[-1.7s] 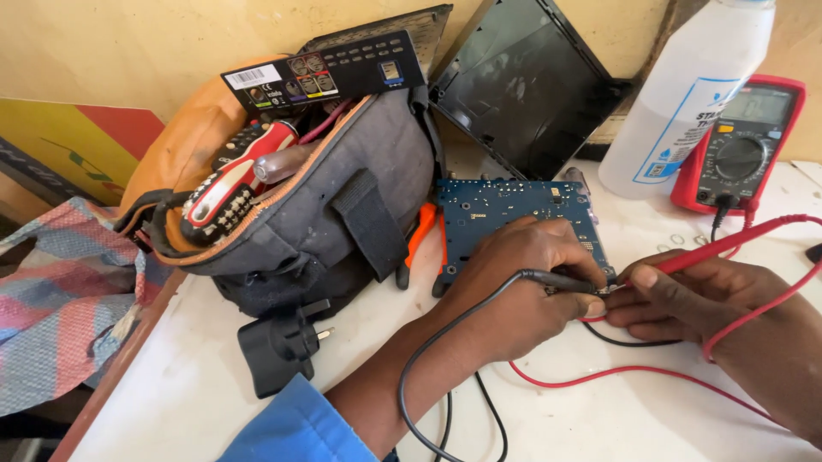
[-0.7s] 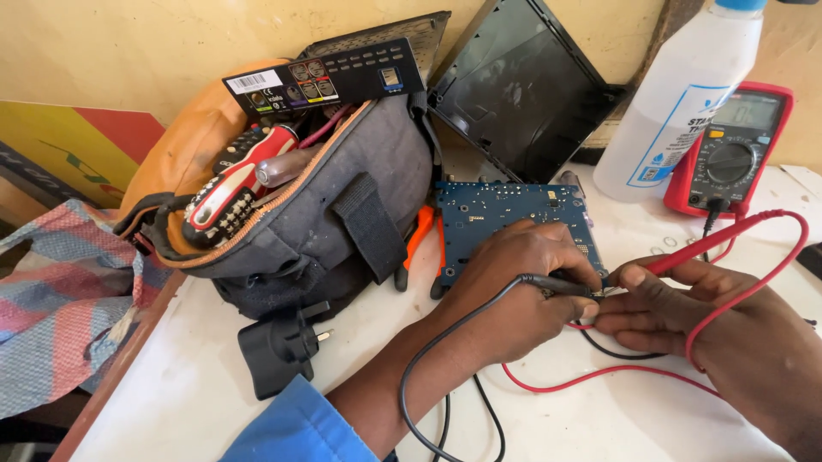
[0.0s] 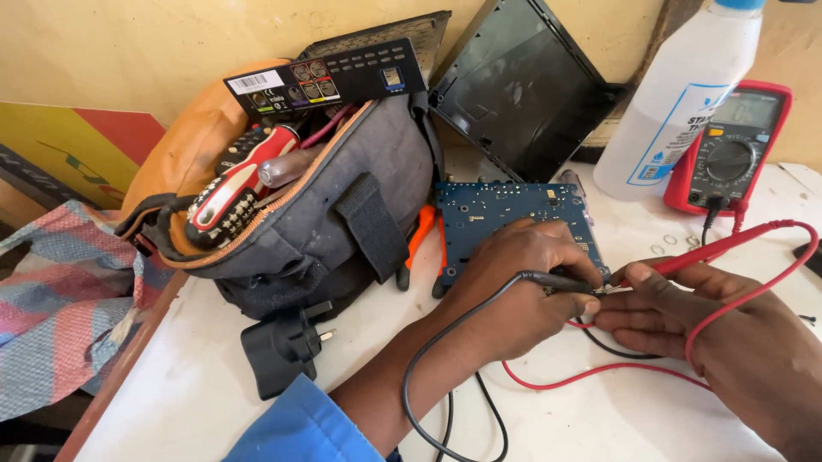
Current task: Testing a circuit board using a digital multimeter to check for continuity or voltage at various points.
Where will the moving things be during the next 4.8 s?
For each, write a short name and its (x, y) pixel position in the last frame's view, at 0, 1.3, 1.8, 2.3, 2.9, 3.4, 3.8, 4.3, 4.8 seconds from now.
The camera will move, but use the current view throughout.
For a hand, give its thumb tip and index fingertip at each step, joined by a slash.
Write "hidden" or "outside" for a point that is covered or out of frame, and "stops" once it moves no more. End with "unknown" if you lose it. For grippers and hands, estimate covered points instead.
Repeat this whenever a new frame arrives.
black multimeter probe: (560, 282) (562, 282) (562, 283) (563, 283) (563, 283) (564, 283) (562, 282) (564, 280) (542, 262)

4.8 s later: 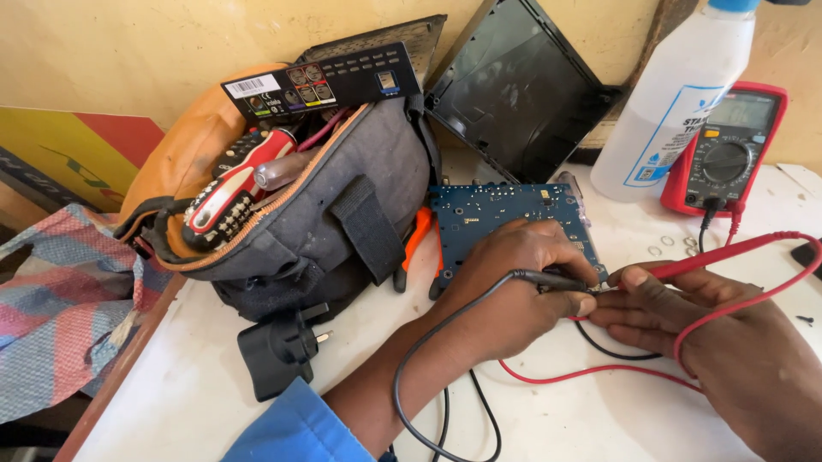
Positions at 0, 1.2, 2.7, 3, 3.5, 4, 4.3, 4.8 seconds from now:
right hand: (630, 274)/(613, 288) (616, 268)/(596, 279) (606, 280)/(588, 283) stops

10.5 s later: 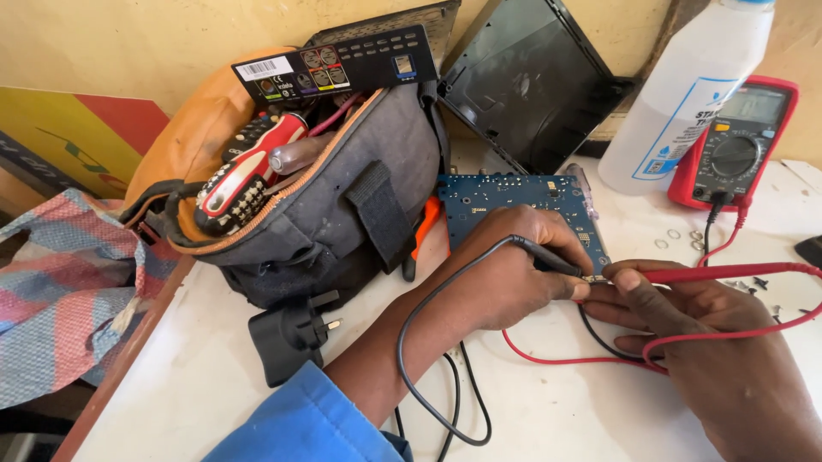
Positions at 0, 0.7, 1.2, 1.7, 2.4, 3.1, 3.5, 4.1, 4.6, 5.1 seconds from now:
black multimeter probe: (548, 257) (548, 258) (548, 257) (551, 255) (549, 254) (550, 257) (550, 255) (551, 256) (552, 258) (537, 240)

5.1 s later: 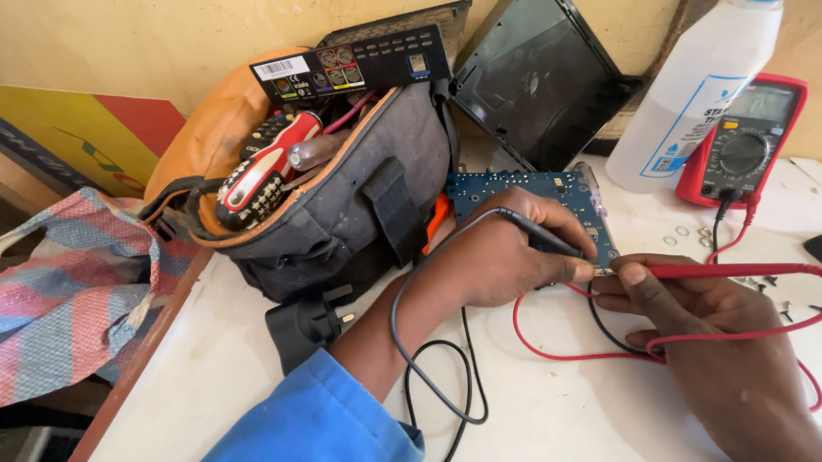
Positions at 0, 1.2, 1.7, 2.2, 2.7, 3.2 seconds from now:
right hand: (624, 265)/(607, 274) (616, 274)/(591, 281) (612, 274)/(590, 282) (615, 269)/(594, 276) (609, 274)/(594, 277) (618, 271)/(596, 277)

